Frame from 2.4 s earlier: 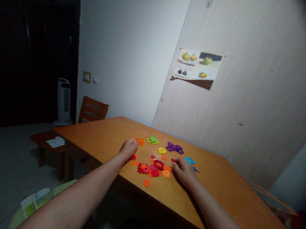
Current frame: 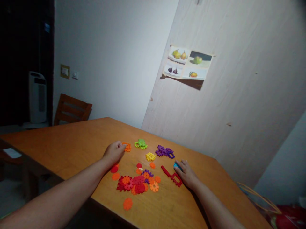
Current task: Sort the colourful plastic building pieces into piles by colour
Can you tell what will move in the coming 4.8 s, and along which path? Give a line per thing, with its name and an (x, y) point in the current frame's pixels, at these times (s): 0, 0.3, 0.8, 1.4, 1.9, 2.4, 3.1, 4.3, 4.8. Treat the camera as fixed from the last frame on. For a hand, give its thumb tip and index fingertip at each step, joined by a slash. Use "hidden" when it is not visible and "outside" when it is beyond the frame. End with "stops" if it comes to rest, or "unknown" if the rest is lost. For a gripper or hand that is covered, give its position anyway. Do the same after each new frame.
red plastic stick: (165, 171) (165, 171) (165, 171) (165, 171) (165, 171) (174, 166) stops
dark red toothed ring: (176, 179) (176, 179) (176, 179) (176, 176) hidden hidden (178, 169) (178, 169) hidden
light blue plastic pieces: (176, 166) (179, 162) (181, 157) (184, 159) stops
large dark red gear: (124, 184) (124, 184) (124, 184) (124, 184) (124, 184) (124, 184) (124, 184) (154, 162) (173, 162)
right hand: (176, 168)/(177, 162) (179, 163)/(179, 159) (181, 157)/(181, 154) (177, 180)/(174, 174) (171, 167)/(173, 166) (173, 168)/(176, 171) (134, 193)/(132, 179) (158, 156)/(156, 163) (176, 156)/(174, 162)

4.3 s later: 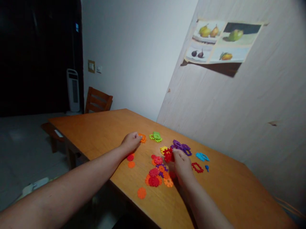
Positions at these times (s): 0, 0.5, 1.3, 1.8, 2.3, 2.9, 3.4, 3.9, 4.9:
large dark red gear: (168, 155) (190, 158) (196, 166) stops
purple gear: (162, 169) (162, 169) (162, 169) (162, 169) (163, 167) (163, 160) (184, 147) (184, 147) hidden
left hand: (142, 137)/(137, 142) (142, 137)/(137, 141) (143, 142)/(138, 146) (149, 193)/(152, 159) (160, 141)/(160, 139) (156, 133)/(155, 136) (156, 133)/(156, 136) (157, 135)/(156, 138) (158, 138)/(158, 140)
right hand: (173, 150)/(170, 157) (193, 152)/(191, 159) (167, 160)/(163, 158) (161, 179)/(165, 170) (166, 177)/(168, 169) (169, 166)/(167, 162) (191, 152)/(195, 151) (179, 158)/(181, 160) (166, 165)/(163, 166)

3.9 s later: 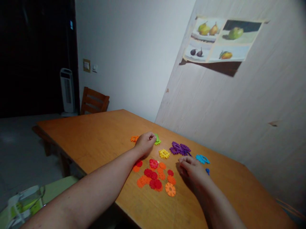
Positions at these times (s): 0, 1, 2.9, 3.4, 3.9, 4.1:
pink flower gear: (154, 164) (158, 168) (194, 162) hidden hidden hidden
left hand: (155, 138)/(155, 141) (157, 141)/(157, 143) (160, 149)/(159, 152) (159, 146)/(158, 149) stops
right hand: (179, 161)/(181, 163) (166, 170)/(162, 170) (197, 160)/(197, 167) (179, 164)/(179, 167) (174, 172)/(174, 173) (173, 180)/(176, 177)

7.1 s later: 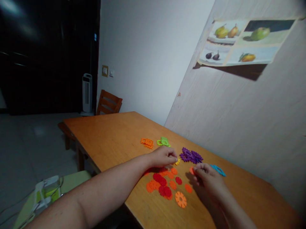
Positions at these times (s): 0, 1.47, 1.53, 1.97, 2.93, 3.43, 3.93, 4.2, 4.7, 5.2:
red flower disc: (167, 191) (167, 191) (167, 191) (167, 191) (167, 191) (167, 191) (167, 191) (167, 191) (173, 192) (212, 178)
left hand: (176, 161)/(176, 162) (163, 156)/(164, 157) stops
right hand: (193, 168)/(197, 172) (182, 174)/(184, 178) (176, 177)/(178, 181) (164, 183)/(165, 181) (194, 171)/(197, 176) (178, 181)/(182, 179) (211, 168)/(213, 174) (191, 175)/(192, 177) (172, 193)/(174, 191) (208, 167)/(210, 174)

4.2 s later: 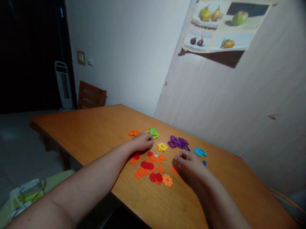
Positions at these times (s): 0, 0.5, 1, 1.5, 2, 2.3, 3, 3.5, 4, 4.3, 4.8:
red flower disc: (159, 177) (158, 176) (194, 159) hidden hidden hidden hidden hidden hidden hidden hidden
red flower disc: (153, 177) (153, 177) (153, 177) (150, 176) (152, 174) (153, 174) (168, 158) hidden hidden hidden hidden
left hand: (152, 144)/(152, 146) (153, 144)/(152, 146) (152, 144)/(152, 146) (153, 144)/(152, 146) (153, 144)/(152, 146) (154, 144)/(152, 146) (149, 149)/(152, 149) (148, 156)/(149, 154) (148, 157)/(150, 154) (148, 158)/(150, 154) (151, 156)/(152, 152)
right hand: (176, 159)/(178, 161) (159, 177)/(161, 175) (192, 151)/(194, 156) (154, 179)/(157, 175) (156, 178)/(157, 173) (157, 178)/(158, 173) (170, 156)/(174, 159) (195, 151)/(197, 156) (170, 154)/(170, 159) (165, 157)/(165, 162) (164, 156)/(164, 161)

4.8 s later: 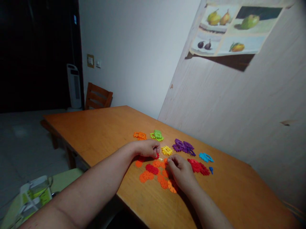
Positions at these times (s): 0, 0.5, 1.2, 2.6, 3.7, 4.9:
small pinkish red disc: (157, 155) (168, 160) hidden hidden hidden hidden
red flower disc: (151, 169) (151, 169) (151, 169) (151, 169) (178, 157) hidden
left hand: (156, 159)/(157, 155) (168, 156)/(166, 152) (162, 146)/(160, 146) (161, 143)/(159, 144) stops
right hand: (169, 160)/(169, 165) (174, 156)/(175, 164) (177, 159)/(178, 165) (175, 160)/(174, 162) (181, 155)/(180, 159) (155, 168)/(154, 167)

